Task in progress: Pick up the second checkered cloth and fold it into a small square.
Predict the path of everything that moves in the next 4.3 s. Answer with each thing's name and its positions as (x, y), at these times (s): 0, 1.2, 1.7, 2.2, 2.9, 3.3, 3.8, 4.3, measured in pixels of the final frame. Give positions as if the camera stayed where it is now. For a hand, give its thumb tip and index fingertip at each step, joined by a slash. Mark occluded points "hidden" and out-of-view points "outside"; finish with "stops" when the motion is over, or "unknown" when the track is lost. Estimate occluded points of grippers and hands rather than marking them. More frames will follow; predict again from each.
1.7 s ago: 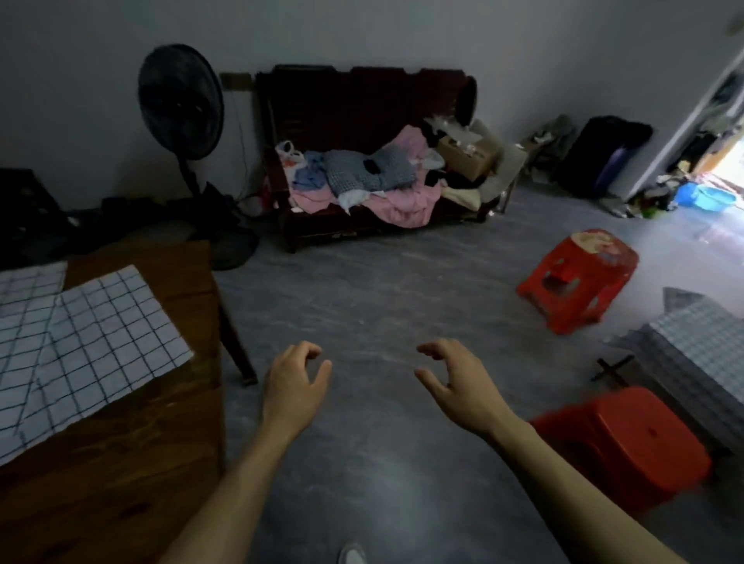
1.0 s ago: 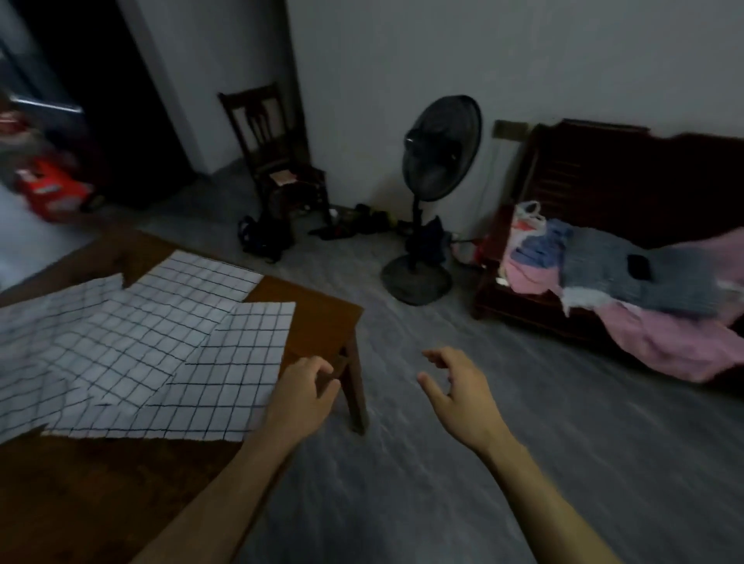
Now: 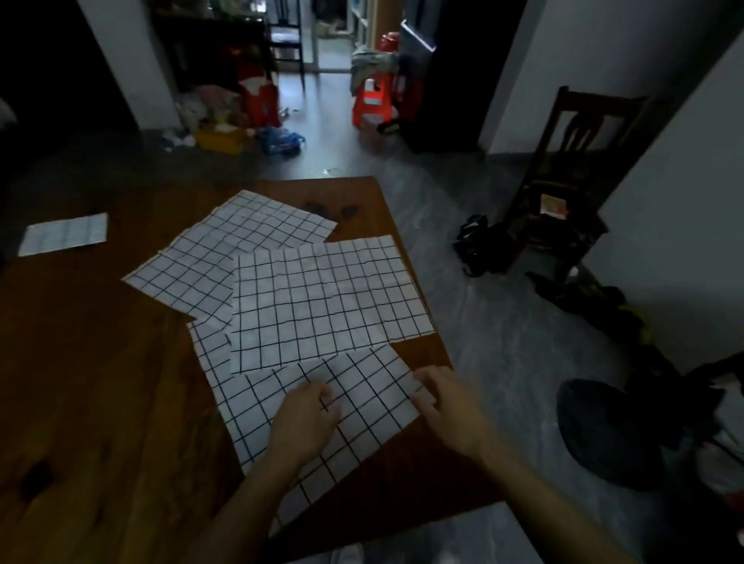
white checkered cloth: (325, 300) (336, 301) (335, 298) (325, 306) (306, 341) (308, 364) (325, 423) (314, 408)
left hand: (338, 404)/(334, 401) (384, 344)/(373, 336) (413, 343)/(394, 315) (375, 344)/(378, 334) (322, 417)/(323, 397) (302, 472)/(306, 454) outside/(289, 563) (225, 475)/(227, 485)
right hand: (412, 394)/(410, 376) (426, 326)/(425, 325) (406, 323)/(410, 322) (408, 336)/(393, 315) (408, 334)/(409, 330) (430, 362)/(432, 362) (442, 419)/(441, 423) (366, 348)/(365, 350)

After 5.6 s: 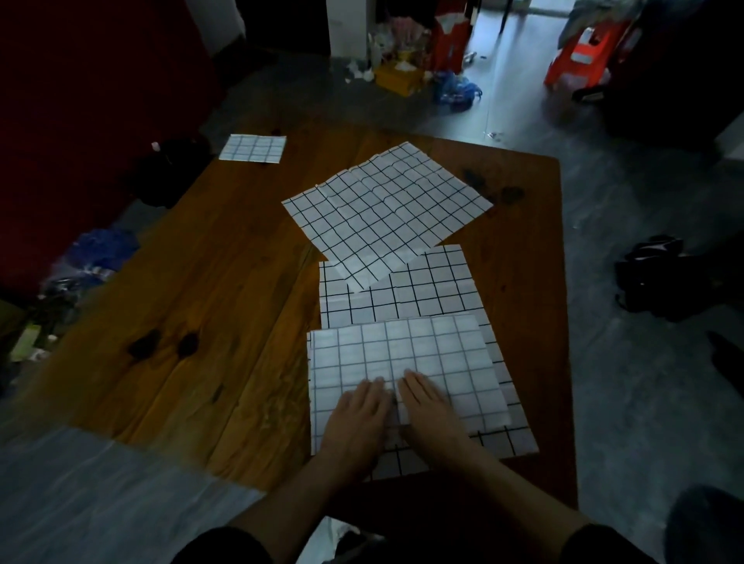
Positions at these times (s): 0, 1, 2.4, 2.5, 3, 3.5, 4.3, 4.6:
white checkered cloth: (402, 370) (400, 375) (387, 388) (387, 384) (411, 415) (430, 426) (492, 447) (464, 412)
left hand: (382, 430)/(388, 384) (367, 455)/(375, 430) (323, 447)/(344, 421) (326, 446)/(339, 428) (391, 476)/(391, 470) (360, 410)/(362, 409) (413, 373)/(416, 356) (415, 326)/(423, 317)
right hand: (399, 419)/(400, 372) (456, 432)/(456, 403) (391, 477)/(408, 435) (393, 480)/(410, 438) (401, 463)/(398, 458) (504, 446)/(502, 449) (610, 396)/(599, 385) (553, 354)/(550, 357)

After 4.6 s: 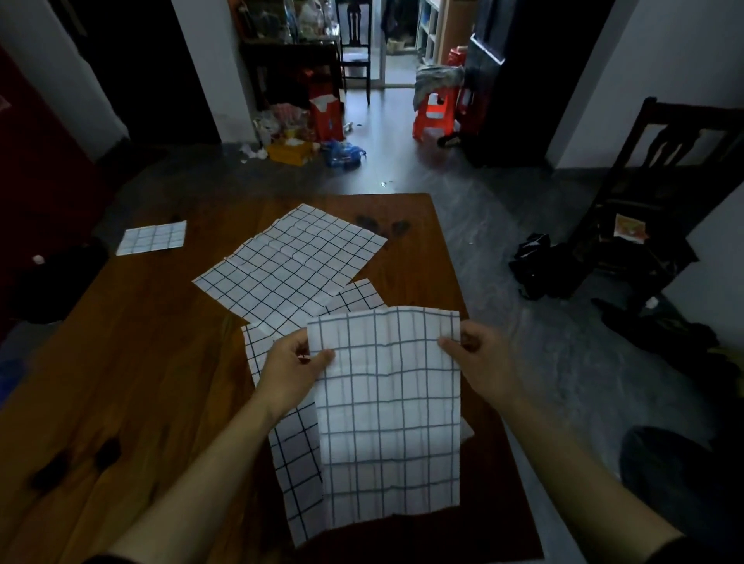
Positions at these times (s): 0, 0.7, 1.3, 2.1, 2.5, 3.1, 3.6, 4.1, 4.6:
white checkered cloth: (388, 413) (389, 432) (387, 426) (385, 427) (383, 430) (383, 430) (371, 397) (399, 306) (421, 311)
left hand: (329, 352)/(335, 342) (326, 447)/(338, 436) (365, 413)/(367, 384) (366, 403)/(369, 375) (361, 410)/(366, 377) (354, 389)/(357, 387) (362, 354)/(362, 351) (370, 339)/(355, 326) (377, 301)/(354, 308)
right hand: (443, 340)/(441, 344) (446, 432)/(435, 428) (420, 401)/(414, 380) (402, 405)/(407, 375) (399, 414)/(398, 379) (403, 407)/(403, 373) (383, 373)/(387, 375) (430, 308)/(424, 299) (459, 312)/(450, 297)

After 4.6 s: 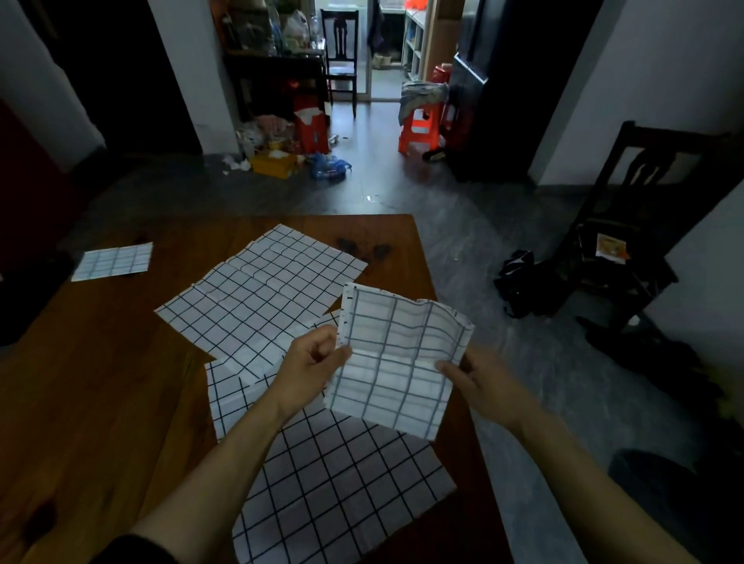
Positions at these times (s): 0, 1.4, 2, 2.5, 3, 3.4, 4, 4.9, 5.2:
white checkered cloth: (396, 361) (360, 464) (361, 461) (363, 463) (362, 465) (363, 464) (358, 442) (363, 504) outside
left hand: (349, 348)/(322, 359) (316, 431)/(307, 416) (360, 479)/(358, 429) (336, 499)/(326, 447) (336, 495)/(330, 452) (343, 456)/(345, 408) (331, 411)/(327, 422) (297, 498)/(299, 503) outside
right hand: (438, 362)/(429, 345) (400, 426)/(401, 409) (364, 474)/(371, 422) (394, 473)/(400, 442) (391, 466)/(396, 426) (396, 447)/(390, 419) (392, 423)/(393, 429) (408, 470)/(408, 468) (297, 527)/(300, 526)

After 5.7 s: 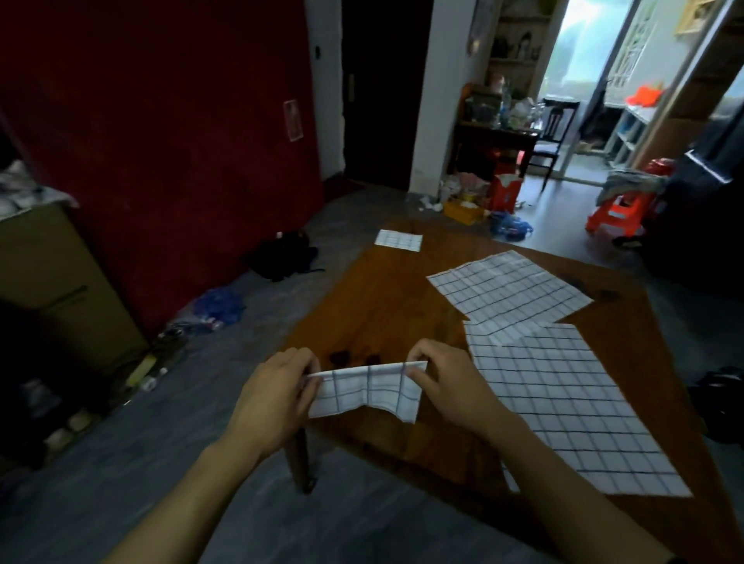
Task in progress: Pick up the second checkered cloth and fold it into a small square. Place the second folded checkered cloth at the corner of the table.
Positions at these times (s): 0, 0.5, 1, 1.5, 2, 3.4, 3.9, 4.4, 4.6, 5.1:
white checkered cloth: (366, 390) (277, 328) (237, 265) (210, 225) (250, 208) (365, 219) (398, 245) (395, 255) stops
left hand: (318, 383)/(315, 384) (229, 323)/(221, 323) (192, 251)/(185, 253) (183, 213)/(172, 213) (235, 195)/(230, 194) (367, 209)/(365, 209) (405, 229)/(405, 232) (411, 241)/(416, 245) (420, 234)/(425, 238) (392, 222)/(400, 230)
right hand: (405, 366)/(407, 366) (305, 299)/(306, 302) (261, 241)/(262, 243) (227, 209)/(227, 209) (264, 195)/(262, 195) (374, 219)/(371, 220) (407, 248)/(406, 250) (410, 257)/(414, 259) (406, 248)/(412, 253) (365, 226)/(369, 232)

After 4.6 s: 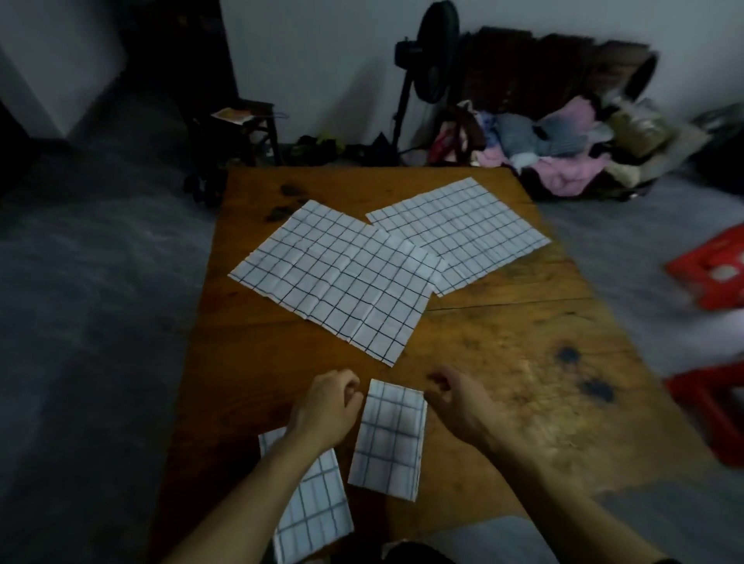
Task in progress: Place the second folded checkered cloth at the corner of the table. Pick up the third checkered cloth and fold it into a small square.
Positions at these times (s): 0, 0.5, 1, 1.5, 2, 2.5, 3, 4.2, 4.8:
left hand: (361, 389)/(360, 378) (490, 394)/(486, 371) outside outside outside outside outside (653, 171)/(632, 169) (595, 171)/(574, 179)
right hand: (426, 390)/(426, 377) (560, 433)/(568, 410) outside outside outside outside outside (674, 156)/(662, 149) (593, 150)/(578, 145)

